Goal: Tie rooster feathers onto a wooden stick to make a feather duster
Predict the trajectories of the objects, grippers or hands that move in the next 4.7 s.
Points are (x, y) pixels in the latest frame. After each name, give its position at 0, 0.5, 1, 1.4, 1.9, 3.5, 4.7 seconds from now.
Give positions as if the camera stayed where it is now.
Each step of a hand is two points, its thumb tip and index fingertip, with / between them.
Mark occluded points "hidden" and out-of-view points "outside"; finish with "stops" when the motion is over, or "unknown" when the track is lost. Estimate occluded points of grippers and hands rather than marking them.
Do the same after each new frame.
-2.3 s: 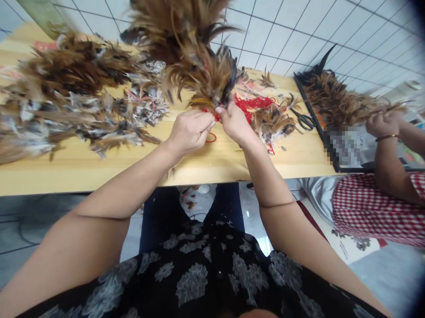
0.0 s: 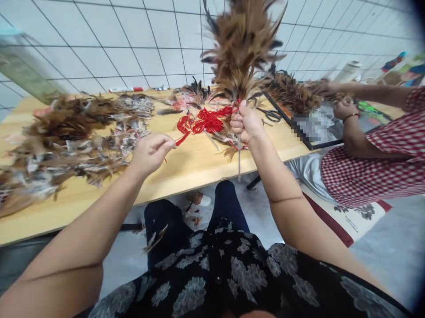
feather duster on a wooden stick: (242, 57) (225, 77) (220, 75) (197, 77) (186, 85) (165, 98) (154, 88)
red binding string: (177, 141) (193, 141) (170, 141) (194, 122) (195, 125) hidden (181, 140)
left hand: (174, 143)/(173, 151) (190, 146)/(185, 155) (166, 142)/(163, 149) (198, 122)/(197, 125) (196, 122)/(193, 136) unknown
right hand: (236, 86)/(240, 111) (222, 108)/(223, 117) (219, 102)/(220, 114) (199, 105)/(204, 119) (194, 108)/(200, 123) (172, 134)/(184, 132) unknown

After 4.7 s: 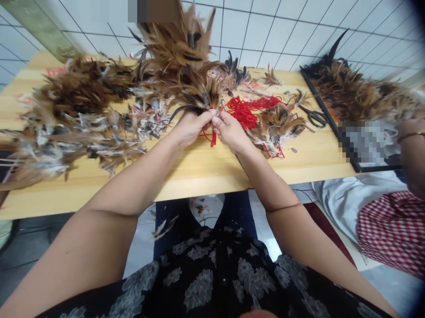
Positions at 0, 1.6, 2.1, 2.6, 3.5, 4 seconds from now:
feather duster on a wooden stick: (186, 62) hidden (228, 77) (213, 69) (184, 53) (177, 56)
red binding string: (206, 134) (191, 138) stops
small feather tuft with white base: hidden hidden hidden (246, 84) (214, 106) (211, 108)
left hand: (222, 108)/(211, 114) (218, 108)/(223, 101) unknown

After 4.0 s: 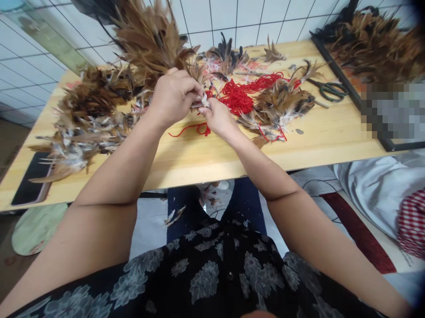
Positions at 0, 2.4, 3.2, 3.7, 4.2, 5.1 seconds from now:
feather duster on a wooden stick: (159, 46) (173, 28) (129, 125) (137, 138) outside (236, 31)
red binding string: (186, 129) (189, 114) (174, 100) (182, 99) (170, 102) (204, 137)
left hand: (201, 92)/(203, 97) (185, 110)/(187, 121) (154, 84)/(155, 99) (167, 78)/(167, 87) (163, 110)/(161, 115) (193, 121)/(193, 138)
right hand: (193, 104)/(200, 110) (205, 88)/(209, 100) (203, 117)/(199, 112) (212, 135)/(206, 134) (251, 58)/(247, 83) (231, 87)/(229, 93)

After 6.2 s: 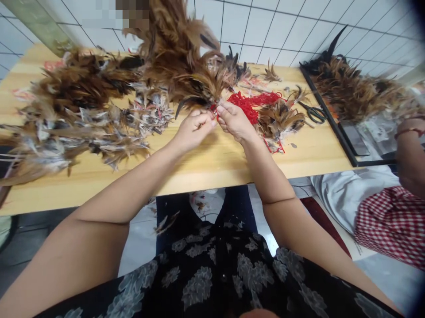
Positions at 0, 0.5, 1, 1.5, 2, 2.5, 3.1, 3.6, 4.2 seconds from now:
feather duster on a wooden stick: (181, 57) (172, 60) (172, 63) (190, 61) (172, 70) (166, 72) (166, 66) (177, 57) (208, 58)
red binding string: (212, 113) (207, 114) (205, 113) (202, 127) (195, 132) (192, 129) (193, 127) (196, 125) (206, 126)
left hand: (218, 124)/(206, 132) (214, 113)/(200, 123) (217, 112)/(198, 127) (212, 90)/(201, 117) (213, 99)/(202, 116) (204, 103)/(196, 116) (214, 102)/(203, 113) (211, 95)/(199, 111) (216, 100)/(208, 117)
right hand: (206, 98)/(218, 108) (200, 99)/(209, 106) (200, 101)/(212, 111) (204, 97)/(216, 112) (185, 114)/(201, 116) (188, 113)/(201, 124) (190, 109)/(202, 124) (208, 114)/(209, 116) (217, 110)/(219, 111)

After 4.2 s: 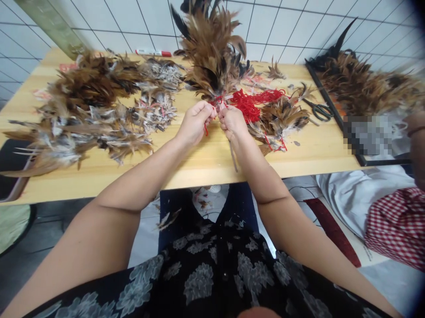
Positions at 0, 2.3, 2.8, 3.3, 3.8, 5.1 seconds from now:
feather duster on a wooden stick: (209, 55) hidden hidden (195, 46) (183, 46) (188, 21)
red binding string: (207, 122) hidden (189, 128) (189, 128) (189, 128) (210, 118)
small feather tuft with red thread: hidden (265, 119) (228, 79) (213, 103) (209, 102) hidden
left hand: (217, 96)/(209, 114) (251, 122)/(261, 124) (217, 68)/(231, 65) (204, 104)/(211, 105) (201, 102)/(205, 103) (214, 125)/(208, 112)

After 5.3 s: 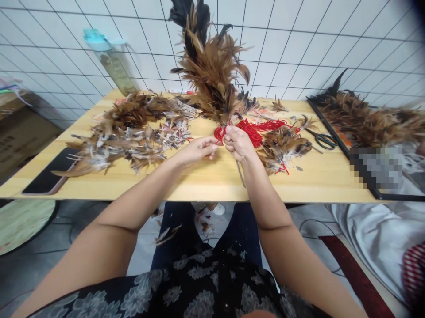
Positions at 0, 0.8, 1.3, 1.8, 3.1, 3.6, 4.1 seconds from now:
feather duster on a wooden stick: (211, 72) (174, 88) (150, 145) (245, 54) (212, 84) (160, 156) (218, 117)
red binding string: (216, 141) (205, 130) (202, 109) (200, 132) (219, 131) (217, 121) (200, 147)
left hand: (223, 148)/(220, 147) (195, 127)/(192, 130) (184, 91)/(182, 93) (205, 137)/(197, 140) (213, 132)/(209, 142) (215, 88)/(211, 107) (208, 135)/(199, 146)
right hand: (222, 126)/(229, 133) (224, 135)/(219, 134) (231, 146)/(222, 149) (241, 114)/(252, 129) (243, 128)/(239, 130) (234, 150)/(230, 153) (236, 131)/(243, 141)

